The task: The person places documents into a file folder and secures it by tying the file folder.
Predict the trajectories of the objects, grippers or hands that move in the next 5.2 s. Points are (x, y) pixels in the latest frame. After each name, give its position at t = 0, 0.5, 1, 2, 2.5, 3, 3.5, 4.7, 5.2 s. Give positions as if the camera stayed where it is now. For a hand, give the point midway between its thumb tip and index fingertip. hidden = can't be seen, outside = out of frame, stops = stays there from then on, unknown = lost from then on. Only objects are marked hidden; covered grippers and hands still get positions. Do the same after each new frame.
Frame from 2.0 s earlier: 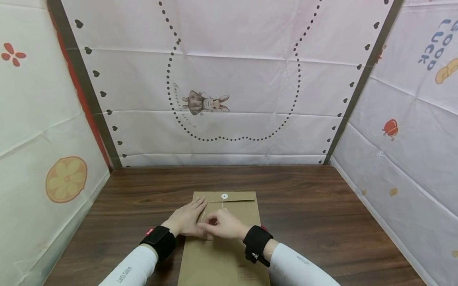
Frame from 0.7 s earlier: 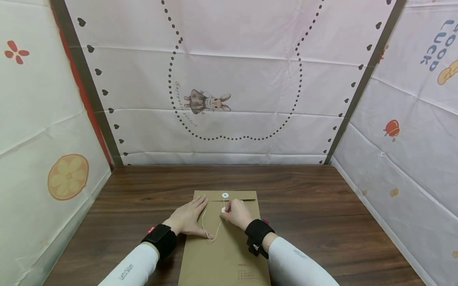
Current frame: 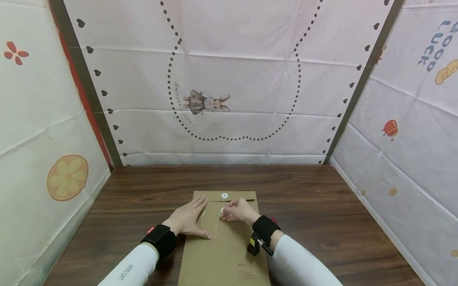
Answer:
thin white closure string: (216, 227) (215, 220) (219, 222) (214, 230) (213, 227) (218, 229) (237, 241) (236, 222) (232, 222)
right hand: (214, 209) (217, 205) (216, 204) (205, 215) (208, 223) (216, 224) (225, 224) (222, 203) (214, 204)

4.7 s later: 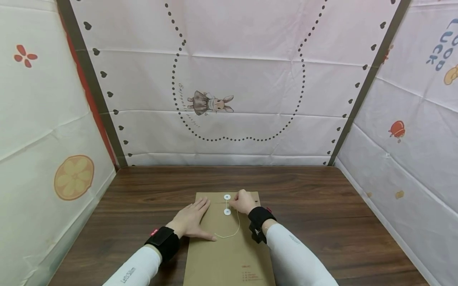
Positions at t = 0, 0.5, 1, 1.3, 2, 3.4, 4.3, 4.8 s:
thin white closure string: (239, 222) (236, 222) (235, 232) (235, 233) (241, 235) (237, 220) (234, 230) (233, 234)
right hand: (225, 204) (217, 205) (212, 212) (214, 216) (223, 220) (224, 205) (214, 211) (219, 217)

